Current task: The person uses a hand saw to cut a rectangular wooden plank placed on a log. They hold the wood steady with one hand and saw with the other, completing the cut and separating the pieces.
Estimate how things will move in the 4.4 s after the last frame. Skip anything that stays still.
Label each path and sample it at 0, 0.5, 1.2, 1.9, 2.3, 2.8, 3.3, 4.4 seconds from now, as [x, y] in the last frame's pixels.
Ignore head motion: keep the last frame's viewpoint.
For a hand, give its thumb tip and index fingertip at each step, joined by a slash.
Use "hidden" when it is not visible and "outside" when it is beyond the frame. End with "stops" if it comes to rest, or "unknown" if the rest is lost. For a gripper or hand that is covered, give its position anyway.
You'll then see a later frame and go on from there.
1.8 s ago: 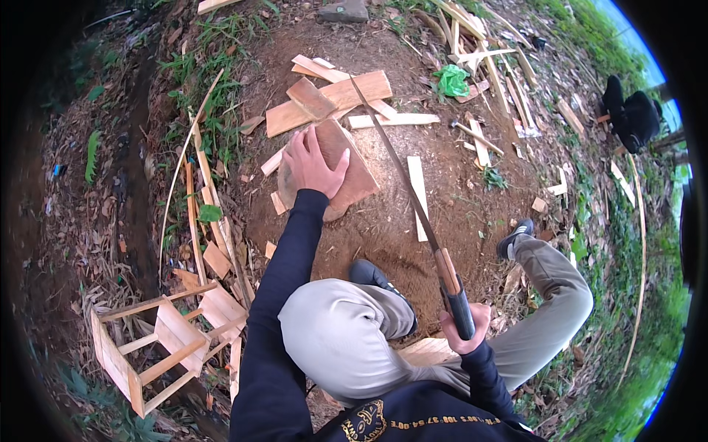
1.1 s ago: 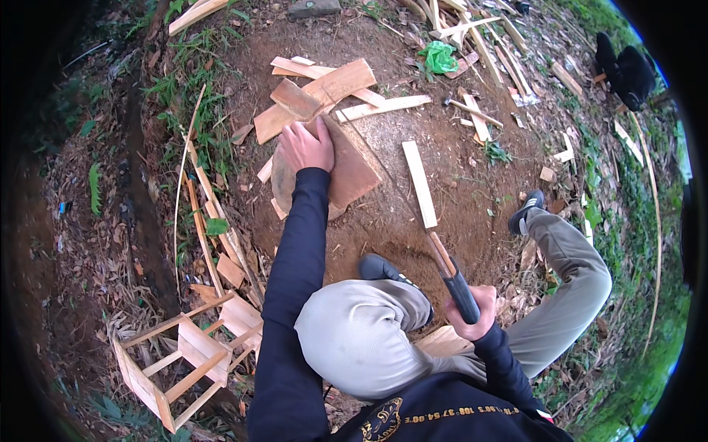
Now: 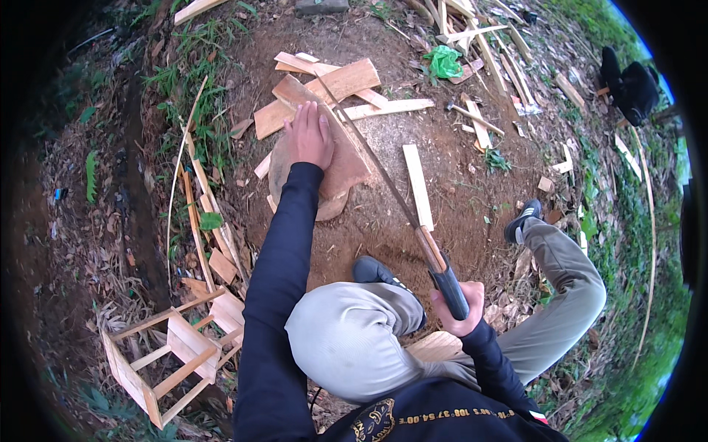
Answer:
hand saw: [407, 212] [401, 211] [396, 212] [395, 206] [398, 215] [389, 201] [392, 209] [403, 207]
right hand: [436, 299]/[437, 297] [427, 290]/[426, 288] [422, 287]/[420, 285] [423, 285]/[421, 283] [422, 294]/[424, 296] [415, 277]/[417, 277] [424, 294]/[429, 293] [438, 292]/[446, 297]

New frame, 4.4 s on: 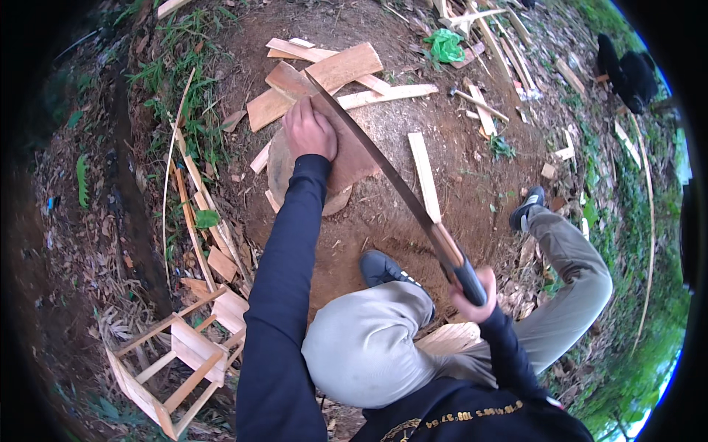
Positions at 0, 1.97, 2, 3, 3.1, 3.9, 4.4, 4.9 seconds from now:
hand saw: [414, 203] [411, 193] [411, 192] [417, 187] [407, 167] [397, 151] [417, 182] [406, 166]
reddish-brown rectangular plank: [344, 148] [346, 137] [346, 136] stops
left hand: [314, 111]/[307, 96] [318, 96]/[311, 87] [319, 93]/[311, 84] [315, 97]/[310, 93] stops
right hand: [451, 292]/[459, 296] [442, 274]/[442, 274] [443, 273]/[443, 272] [452, 273]/[464, 279] [443, 250]/[455, 257] [433, 228]/[446, 236] [453, 266]/[466, 274] [444, 249]/[454, 256]

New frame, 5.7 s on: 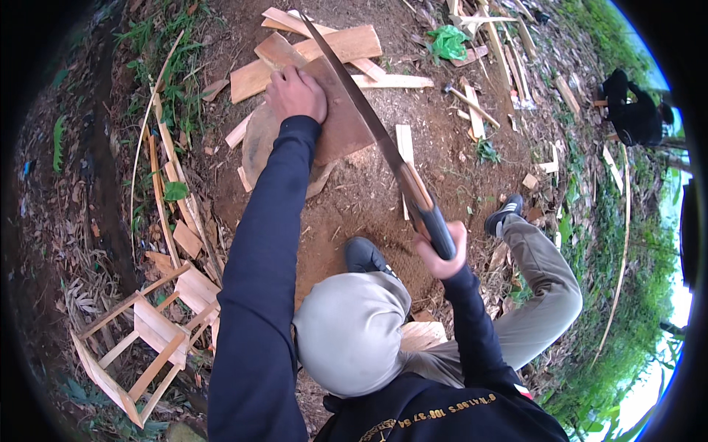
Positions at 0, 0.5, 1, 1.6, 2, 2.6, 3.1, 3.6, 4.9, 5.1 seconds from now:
hand saw: [392, 152] [397, 173] [399, 175] [395, 175] [390, 167] [371, 127] [387, 163] [389, 164] [371, 122] [395, 168]
right hand: [419, 241]/[430, 250] [425, 266]/[435, 273] [423, 265]/[436, 274] [421, 260]/[433, 269] [414, 258]/[428, 270] [401, 221]/[412, 230] [413, 258]/[425, 266] [417, 258]/[426, 265] [394, 210]/[407, 220] [417, 258]/[429, 267]

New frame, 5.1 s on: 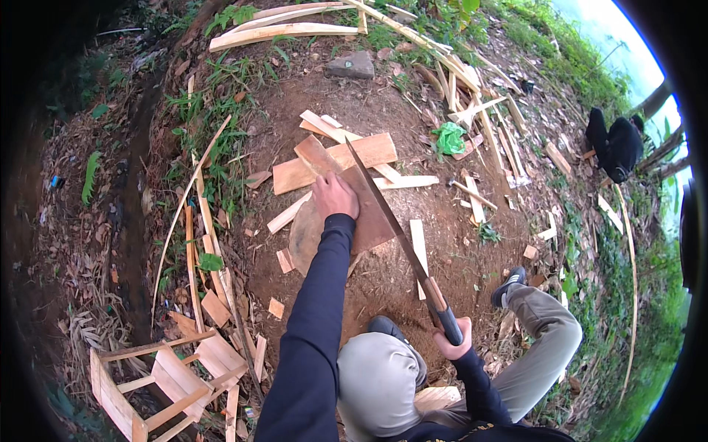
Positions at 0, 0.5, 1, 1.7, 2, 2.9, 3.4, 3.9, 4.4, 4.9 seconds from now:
hand saw: [410, 254] [398, 230] [394, 221] [394, 218] [407, 247] [387, 221] [395, 227] [411, 252] [400, 228] [396, 219]
reddish-brown rectangular plank: [366, 212] [366, 210] [364, 209] [364, 208] [365, 208] [352, 223] [358, 213] [361, 211] stops
right hand: [431, 324]/[441, 330] [423, 302]/[433, 309] [420, 291]/[430, 297] [419, 285]/[430, 293] [432, 323]/[443, 329] [405, 289]/[417, 291] [416, 297]/[427, 300] [439, 328]/[449, 335] [422, 298]/[432, 305] [416, 281]/[425, 284]

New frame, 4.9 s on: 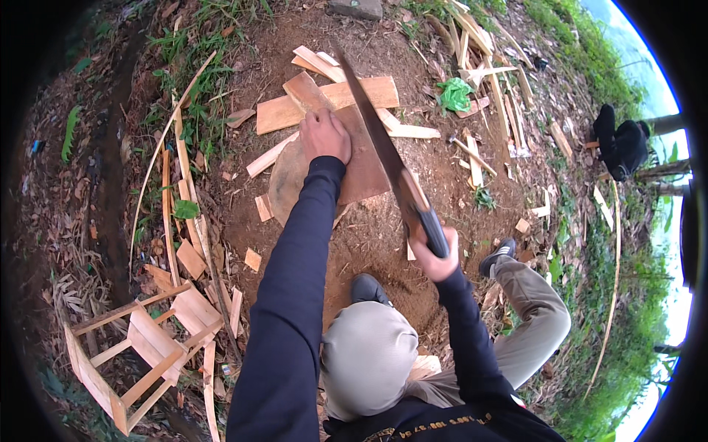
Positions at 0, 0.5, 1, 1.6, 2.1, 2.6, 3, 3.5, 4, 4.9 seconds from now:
hand saw: [397, 171] [412, 209] [414, 225] [414, 207] [401, 210] [403, 204] [397, 191] [398, 192] [401, 214] [388, 184]
right hand: [413, 244]/[422, 250] [430, 293]/[440, 303] [427, 298]/[431, 305] [426, 292]/[431, 297] [419, 296]/[419, 296] [418, 288]/[418, 289] [413, 270]/[420, 279] [414, 274]/[421, 282] [418, 300]/[427, 310] [404, 263]/[413, 268]

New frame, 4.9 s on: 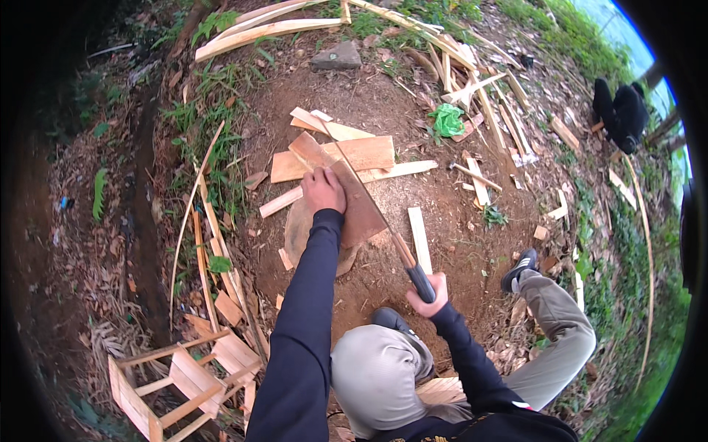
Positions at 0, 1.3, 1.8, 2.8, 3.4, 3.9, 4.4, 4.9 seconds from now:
hand saw: [386, 224] [375, 222] [372, 226] [390, 244] [383, 238] [379, 246] [369, 236] [361, 232]
reddish-brown rectangular plank: [354, 206] [349, 219] [349, 221] [351, 214] [344, 221] [342, 224] [337, 223] [343, 227]
left hand: [328, 168]/[324, 171] [332, 171]/[327, 174] [326, 175]/[322, 173] [326, 174]/[323, 172] [318, 175]/[312, 173] [319, 175]/[312, 172] [315, 176]/[308, 172] [325, 176]/[318, 173]
right hand: [411, 292]/[420, 296] [400, 304]/[407, 306] [399, 302]/[405, 302] [416, 320]/[417, 320] [427, 316]/[429, 313] [430, 320]/[434, 315] [418, 313]/[423, 310] [396, 314]/[404, 309]

